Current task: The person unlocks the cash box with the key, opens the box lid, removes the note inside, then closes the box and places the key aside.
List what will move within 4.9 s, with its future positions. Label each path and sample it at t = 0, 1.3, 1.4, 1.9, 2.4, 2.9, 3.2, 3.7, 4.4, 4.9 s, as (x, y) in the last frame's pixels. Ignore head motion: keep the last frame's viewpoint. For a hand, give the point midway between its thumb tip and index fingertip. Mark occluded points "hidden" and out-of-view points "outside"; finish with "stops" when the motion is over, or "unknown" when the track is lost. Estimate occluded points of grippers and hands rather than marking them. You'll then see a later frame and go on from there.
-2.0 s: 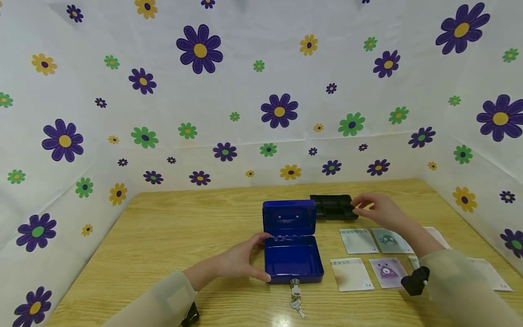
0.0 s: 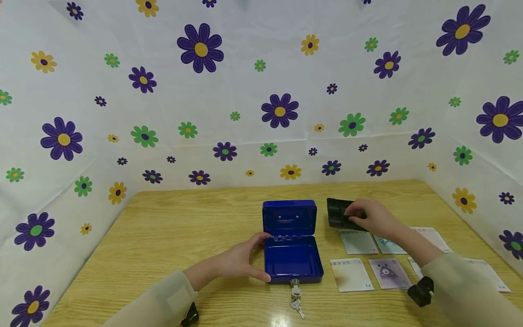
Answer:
black plastic coin tray: (348, 215) (292, 253) (290, 253) (288, 255) (288, 255) (293, 256) (293, 256) (293, 256) (293, 256) hidden
blue metal cash box: (292, 245) (292, 245) (292, 245) (292, 245) (292, 245) (292, 245) (292, 245) (292, 242) (293, 249) (294, 256)
right hand: (346, 216) (297, 254) (293, 254) (287, 256) (287, 258) (302, 239) (320, 210) (312, 203) (316, 224) (317, 261)

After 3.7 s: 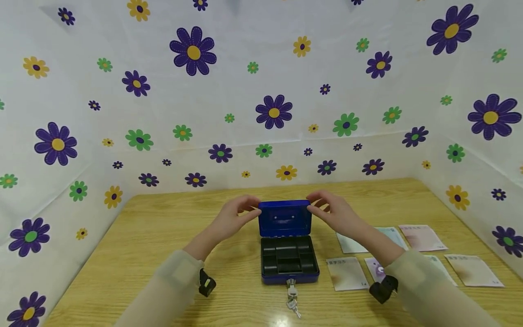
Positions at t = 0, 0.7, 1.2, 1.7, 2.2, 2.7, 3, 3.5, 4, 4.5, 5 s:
blue metal cash box: (288, 243) (288, 250) (289, 256) stops
left hand: (263, 206) (263, 227) (268, 262) (272, 269) stops
right hand: (308, 203) (311, 224) (313, 261) (312, 268) (311, 268) (306, 264) (303, 279) (294, 291) stops

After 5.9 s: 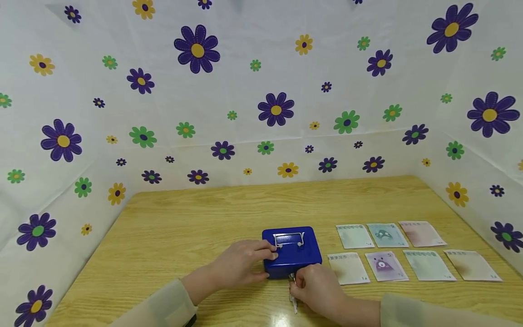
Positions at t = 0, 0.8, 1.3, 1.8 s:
silver keys on a ring: (293, 293) (306, 289) (315, 303) (316, 310)
right hand: (296, 287) (305, 287) (314, 296) (312, 299)

